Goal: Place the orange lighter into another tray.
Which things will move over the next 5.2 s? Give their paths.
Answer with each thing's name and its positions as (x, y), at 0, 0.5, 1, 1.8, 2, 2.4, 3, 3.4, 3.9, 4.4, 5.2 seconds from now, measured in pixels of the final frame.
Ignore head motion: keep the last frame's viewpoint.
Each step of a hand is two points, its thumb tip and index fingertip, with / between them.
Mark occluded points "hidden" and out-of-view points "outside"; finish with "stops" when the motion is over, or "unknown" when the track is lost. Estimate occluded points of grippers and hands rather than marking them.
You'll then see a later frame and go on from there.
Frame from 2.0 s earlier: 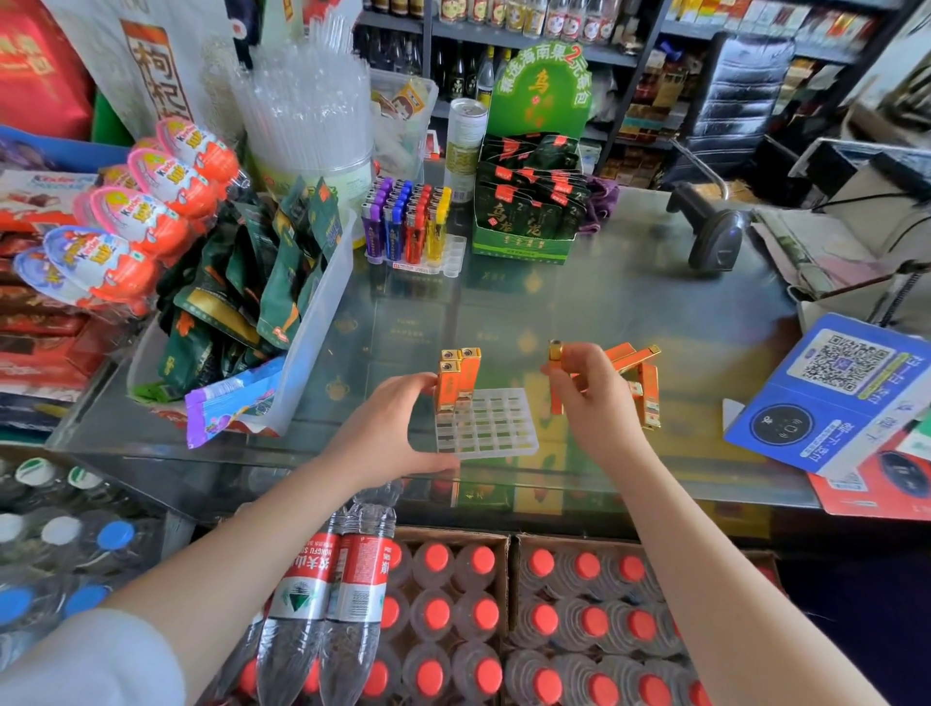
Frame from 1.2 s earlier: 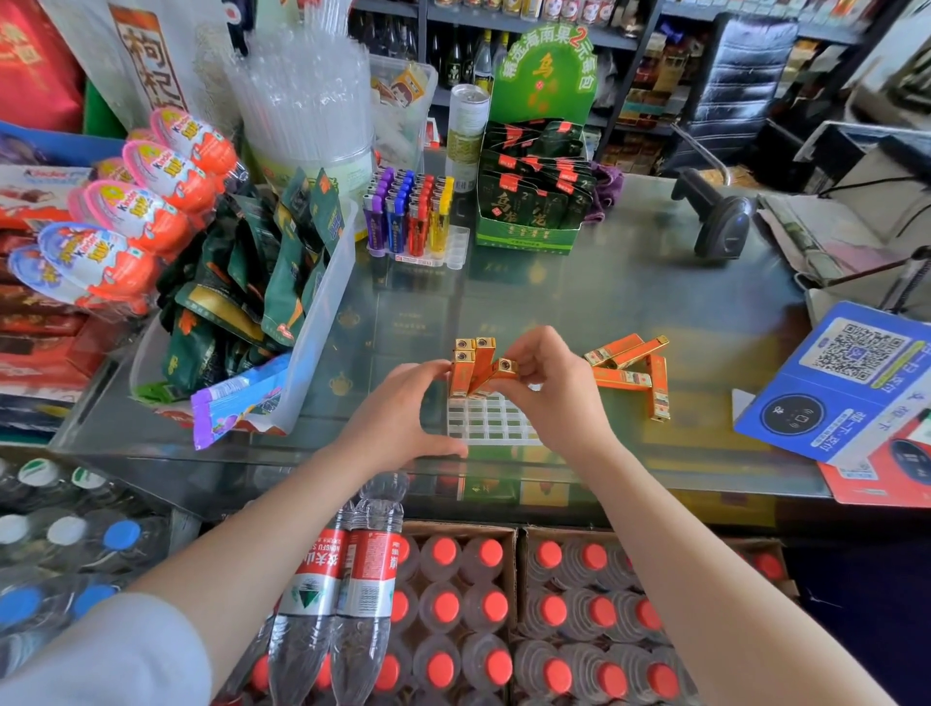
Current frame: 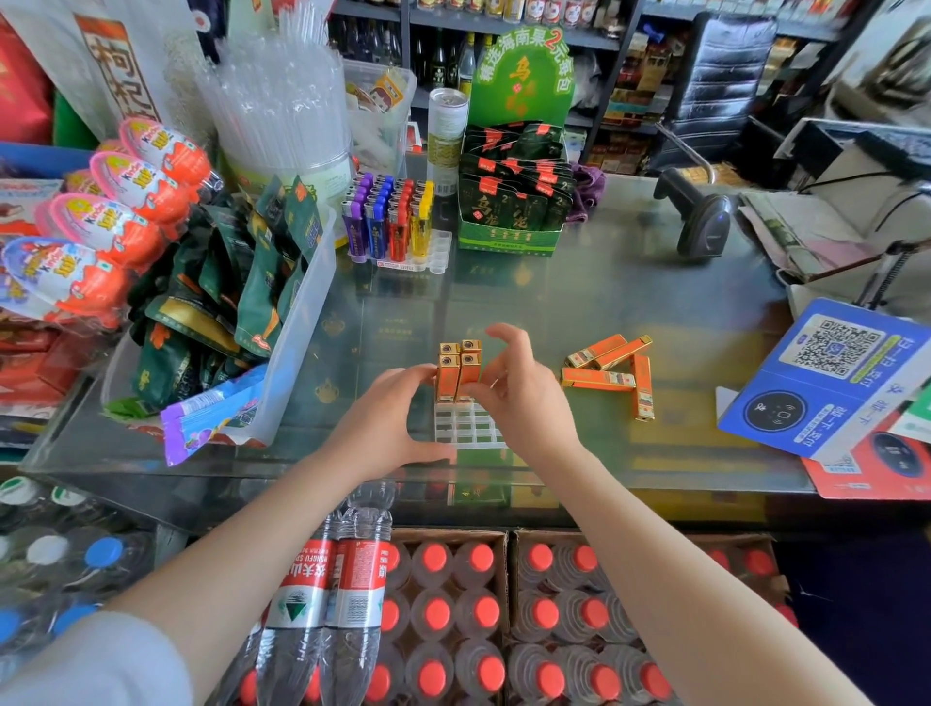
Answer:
orange boxed lighter: (468, 377) (492, 380) stops
orange boxed lighter: (598, 380) (586, 376) (530, 392) (455, 401) (447, 399) stops
orange boxed lighter: (596, 351) (596, 351) (596, 351) (596, 351) (596, 351) (596, 351) (596, 351) (568, 355) (538, 355) (515, 375) (487, 398)
clear plastic grid tray: (479, 418) (494, 411) (483, 419) (476, 423) (474, 423) (474, 424) (492, 411) (497, 407) (472, 429) stops
left hand: (462, 449)/(445, 366) (469, 444)/(453, 362) (464, 454)/(446, 370) (453, 449)/(439, 367) (454, 449)/(440, 366) (454, 449)/(442, 367) (463, 444)/(455, 363) (467, 440)/(459, 362) (438, 465)/(431, 377) stops
right hand: (466, 377)/(486, 333) (598, 393)/(580, 358) (538, 365)/(528, 357) (466, 392)/(462, 371) (456, 388)/(457, 373) (455, 394)/(453, 375) (603, 386)/(584, 357) (582, 361)/(557, 351) (528, 361)/(554, 360) (510, 388)/(511, 360) (476, 395)/(470, 395)

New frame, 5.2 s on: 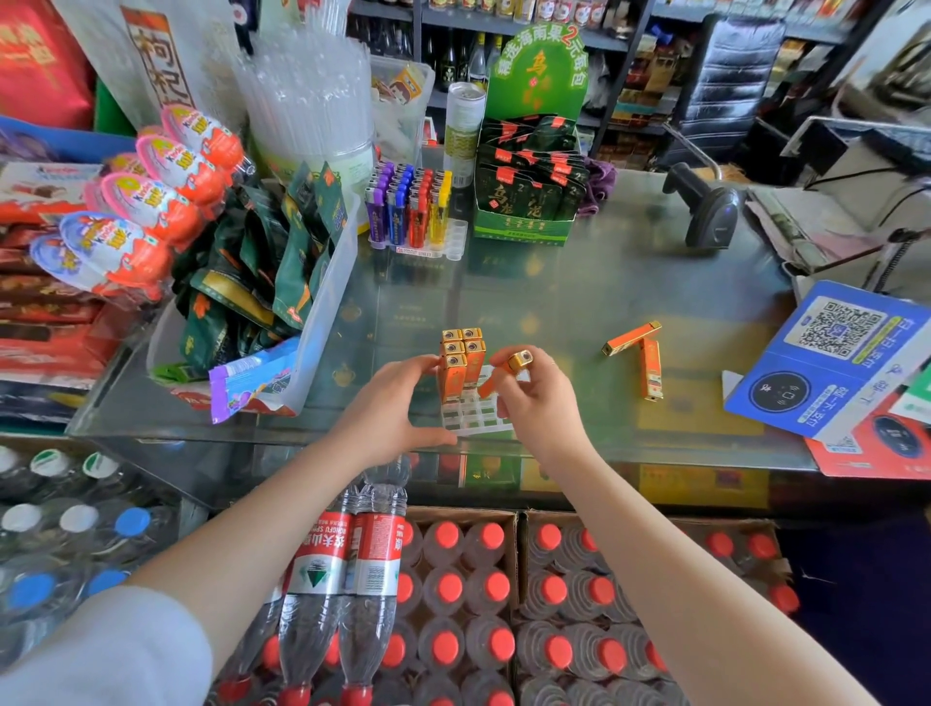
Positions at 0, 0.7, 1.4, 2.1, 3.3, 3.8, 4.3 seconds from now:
orange boxed lighter: (505, 373) (494, 376) (479, 368) (482, 354) stops
orange boxed lighter: (633, 338) (633, 338) (633, 338) (636, 333) (486, 386) (470, 385) (465, 375)
clear plastic grid tray: (483, 403) (485, 401) (486, 399) (522, 380) (494, 387) stops
left hand: (459, 434)/(444, 355) (459, 430)/(446, 351) (463, 427)/(453, 351) (495, 408)/(485, 336) (469, 421)/(459, 350) stops
right hand: (495, 370)/(489, 368) (491, 378)/(498, 358) (479, 354)/(491, 330) (631, 359)/(610, 337) (483, 395)/(482, 381) (462, 392)/(478, 385) (450, 370)/(488, 384)

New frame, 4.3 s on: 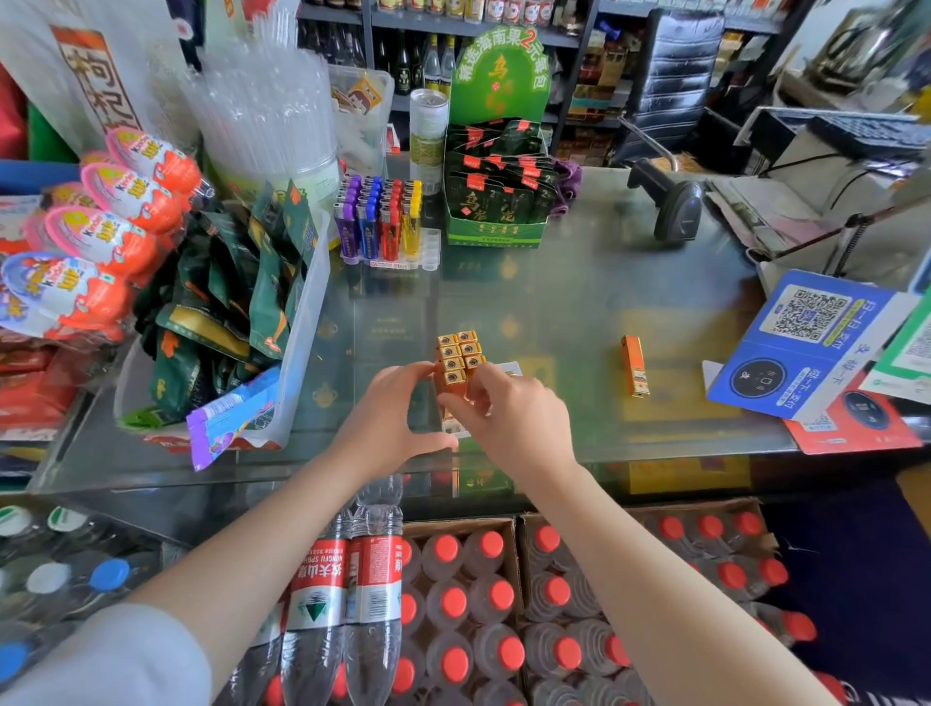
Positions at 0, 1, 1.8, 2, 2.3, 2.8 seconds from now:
orange boxed lighter: (636, 365) (537, 370) (467, 382) (460, 390) (460, 384) (452, 379)
left hand: (463, 437)/(445, 368) (469, 427)/(451, 357) (445, 432)/(427, 362) (444, 433)/(426, 363) (444, 432)/(426, 363) (441, 424)/(425, 357)
right hand: (440, 388)/(480, 398) (525, 382)/(537, 358) (461, 398)/(471, 382) (456, 403)/(460, 386) (455, 398)/(470, 391) (447, 398)/(465, 377)

